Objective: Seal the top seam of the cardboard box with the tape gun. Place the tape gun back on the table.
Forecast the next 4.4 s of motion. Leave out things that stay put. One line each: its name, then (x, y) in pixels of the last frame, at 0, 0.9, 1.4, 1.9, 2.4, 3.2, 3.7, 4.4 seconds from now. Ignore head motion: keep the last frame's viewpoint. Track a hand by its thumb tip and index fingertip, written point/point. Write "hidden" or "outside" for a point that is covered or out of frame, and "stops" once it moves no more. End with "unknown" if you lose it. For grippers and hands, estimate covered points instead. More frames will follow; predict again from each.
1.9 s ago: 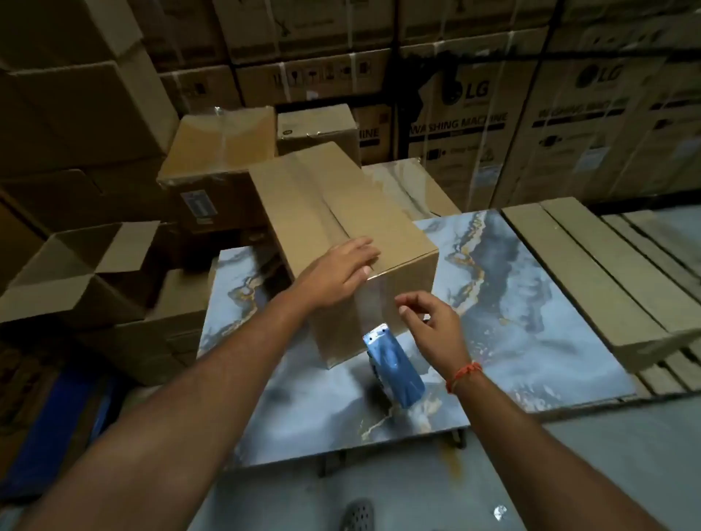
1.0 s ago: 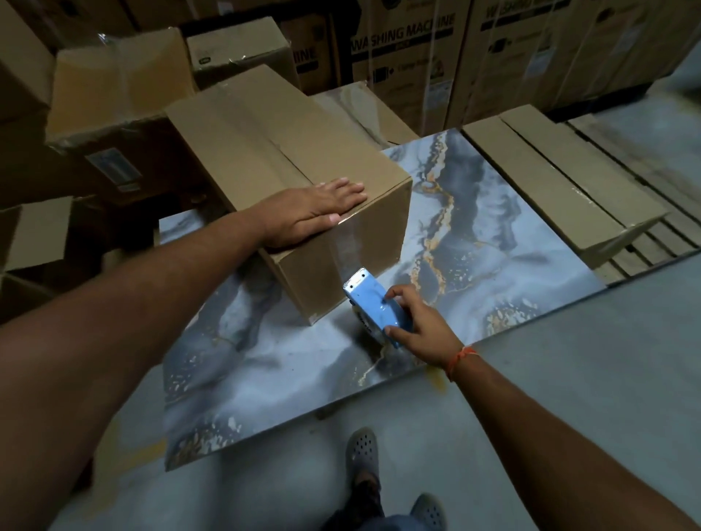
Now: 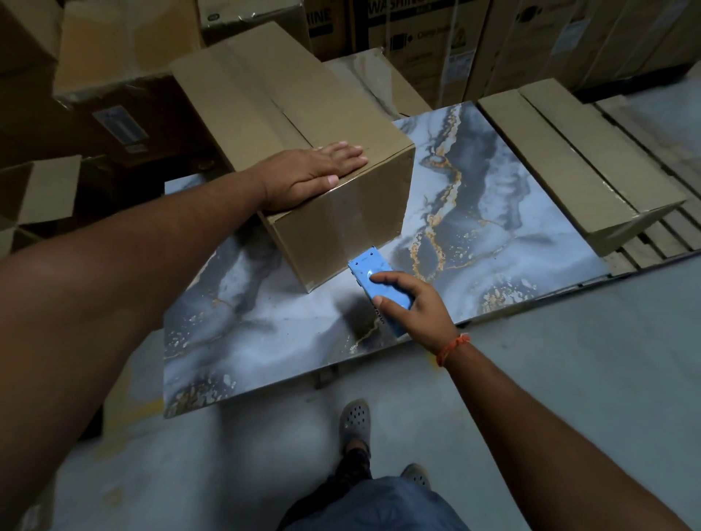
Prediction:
blue tape gun with clear tape roll: (380, 289) (369, 277) (366, 276) (370, 287) (394, 317) (433, 274) (435, 279) (435, 279)
right hand: (378, 296)/(376, 277) (353, 262)/(354, 252) (347, 258)/(347, 252) (365, 271)/(357, 258) (381, 288)/(377, 288) (418, 289)/(405, 268) (312, 245)/(364, 196) (291, 262)/(357, 219)

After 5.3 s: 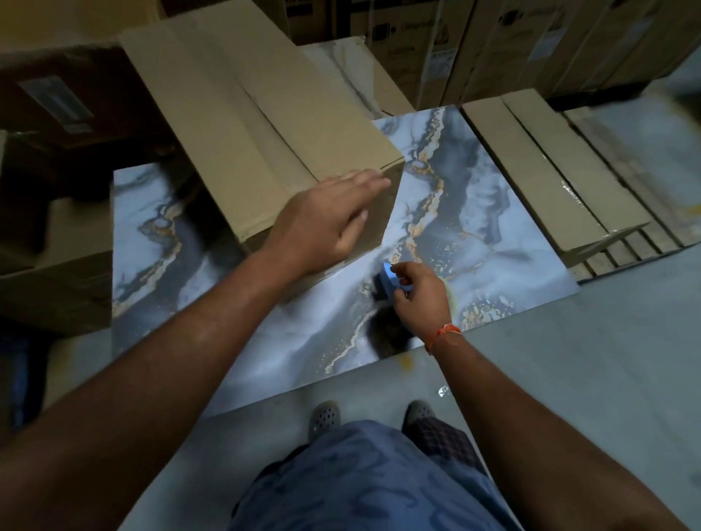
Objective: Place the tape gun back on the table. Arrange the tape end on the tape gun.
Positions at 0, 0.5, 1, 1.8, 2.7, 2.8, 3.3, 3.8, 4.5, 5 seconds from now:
blue tape gun with clear tape roll: (396, 285) (428, 292) (429, 292) (442, 254) (470, 251) (472, 251) (473, 253) (466, 252) (452, 263) (461, 259)
left hand: (357, 213)/(382, 182) (408, 288)/(385, 273) (423, 305)/(388, 293) (438, 277)/(418, 243) (456, 272)/(442, 236) (459, 272)/(443, 235) (467, 270)/(438, 238) (456, 271)/(432, 239) (451, 283)/(424, 255) (461, 278)/(433, 248)
right hand: (402, 292)/(395, 270) (427, 283)/(416, 261) (436, 298)/(412, 264) (447, 263)/(440, 230) (478, 223)/(468, 208) (477, 225)/(470, 211) (476, 234)/(468, 226) (484, 231)/(473, 231) (467, 248)/(479, 245) (468, 238)/(469, 242)

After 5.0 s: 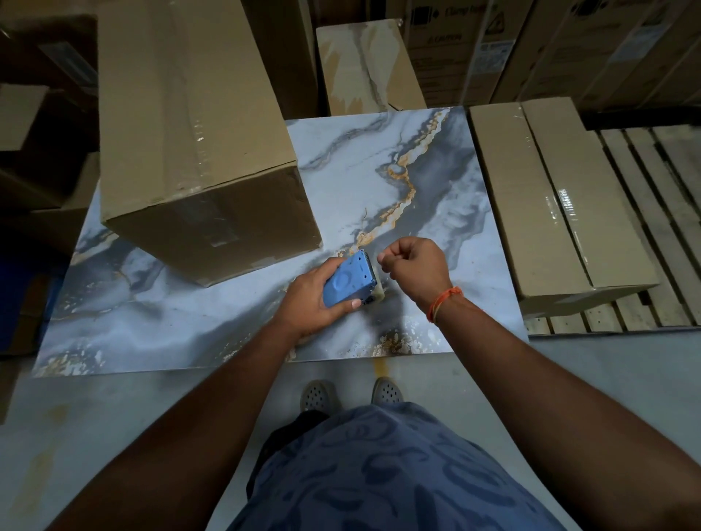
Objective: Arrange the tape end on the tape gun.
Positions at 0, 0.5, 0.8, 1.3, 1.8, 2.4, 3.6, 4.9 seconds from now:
blue tape gun with clear tape roll: (352, 281) (352, 282) (352, 279) (343, 272) (347, 266) (400, 273) (393, 273) (391, 275)
left hand: (361, 301)/(350, 263) (361, 305)/(346, 260) (358, 308)/(340, 259) (345, 301)/(334, 251) (334, 297)/(328, 252) (390, 302)/(384, 252) (439, 271)/(409, 246) (462, 252)/(467, 246)
right hand: (384, 259)/(383, 264) (378, 258)/(382, 270) (373, 257)/(376, 265) (394, 234)/(395, 240) (449, 228)/(446, 230) (488, 256)/(490, 262) (492, 265)/(486, 263) (467, 272)/(484, 276)

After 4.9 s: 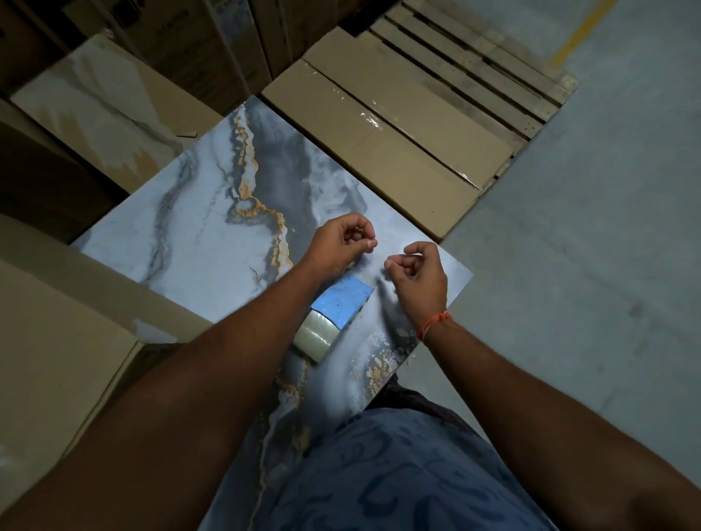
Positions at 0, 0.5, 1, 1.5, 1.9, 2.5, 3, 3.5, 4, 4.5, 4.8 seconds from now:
blue tape gun with clear tape roll: (332, 317) (332, 317) (332, 317) (332, 317) (332, 317) (332, 317) (332, 317) (328, 319) (329, 317) (345, 315) (346, 302)
left hand: (372, 247)/(372, 240) (370, 254)/(378, 238) (365, 255)/(371, 245) (370, 256)/(371, 252) (365, 258)/(365, 257) (355, 267)/(355, 266) (343, 279)/(344, 280) (346, 290)/(331, 292) (351, 286)/(329, 287) (343, 291)/(341, 296) (345, 291)/(343, 284)
right hand: (390, 263)/(405, 254) (392, 260)/(394, 252) (389, 259)/(391, 248) (384, 262)/(382, 260) (380, 264)/(380, 264) (364, 272)/(363, 272) (355, 291)/(352, 292) (375, 303)/(354, 290) (376, 308)/(357, 292) (383, 314)/(358, 297) (378, 315)/(354, 293)

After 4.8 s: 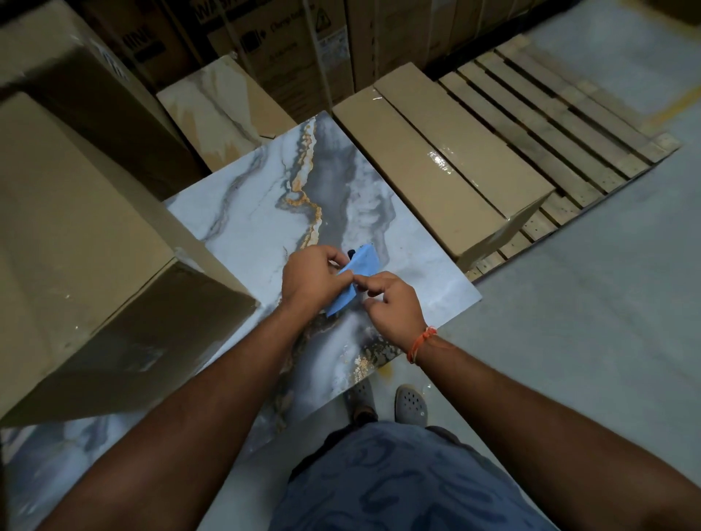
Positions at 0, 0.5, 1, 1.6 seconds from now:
left hand: (347, 275)/(347, 268) (359, 303)/(358, 298) (360, 309)/(361, 302) (356, 321)/(349, 306)
right hand: (371, 302)/(355, 278) (374, 316)/(362, 303) (388, 308)/(378, 305) (387, 324)/(375, 322)

